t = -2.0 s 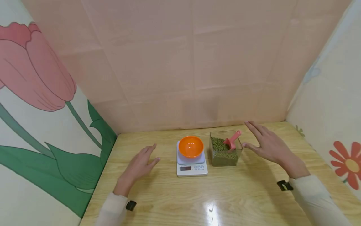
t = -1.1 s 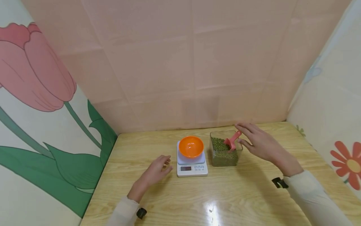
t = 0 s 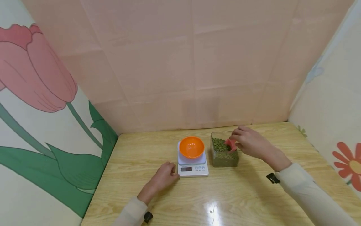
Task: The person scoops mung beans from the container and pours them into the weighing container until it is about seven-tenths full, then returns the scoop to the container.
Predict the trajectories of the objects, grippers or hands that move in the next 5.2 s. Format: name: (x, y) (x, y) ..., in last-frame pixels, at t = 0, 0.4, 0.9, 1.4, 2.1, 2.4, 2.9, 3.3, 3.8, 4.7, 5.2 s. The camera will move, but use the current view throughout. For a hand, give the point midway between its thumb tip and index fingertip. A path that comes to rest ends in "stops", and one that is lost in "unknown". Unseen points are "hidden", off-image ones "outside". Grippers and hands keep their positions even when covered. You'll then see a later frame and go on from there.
left hand: (183, 176) (186, 177) (188, 176) (190, 173) stops
right hand: (240, 142) (239, 145) (239, 144) (242, 143) (245, 139) (244, 136) (245, 135) (245, 137) (245, 139) (243, 142) (242, 142)

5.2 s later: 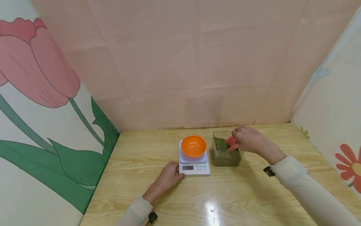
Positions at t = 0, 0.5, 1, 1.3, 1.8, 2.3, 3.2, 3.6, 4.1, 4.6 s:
right hand: (245, 142) (243, 141) (242, 142) (240, 142) (238, 143) stops

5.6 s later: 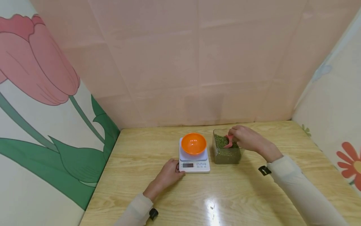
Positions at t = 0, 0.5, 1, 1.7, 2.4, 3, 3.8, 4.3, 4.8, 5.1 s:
pink plastic scoop: (230, 141) (230, 140) (229, 140) (228, 139) (228, 138) (228, 137) (229, 136) (230, 135) stops
right hand: (238, 138) (239, 138) (238, 138) (238, 137) (240, 136) (241, 136) (245, 135) (245, 134) (247, 133) (248, 133)

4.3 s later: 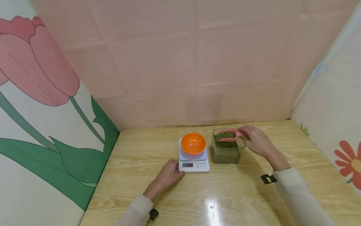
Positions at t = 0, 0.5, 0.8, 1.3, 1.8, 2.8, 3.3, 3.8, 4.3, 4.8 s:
pink plastic scoop: (230, 135) (231, 134) (231, 133) (230, 132) (227, 131) (215, 132) (211, 132) (209, 133) stops
right hand: (244, 134) (246, 133) (247, 133) (246, 132) (242, 131) (229, 131) (226, 131) (224, 131) stops

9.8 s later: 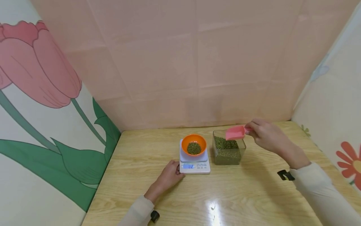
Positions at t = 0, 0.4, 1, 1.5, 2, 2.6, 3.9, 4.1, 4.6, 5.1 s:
pink plastic scoop: (237, 132) (235, 135) (234, 138) (233, 139) (232, 140) (230, 140) (227, 141) stops
right hand: (253, 130) (249, 133) (248, 136) (246, 137) (244, 138) (242, 139) (238, 140) stops

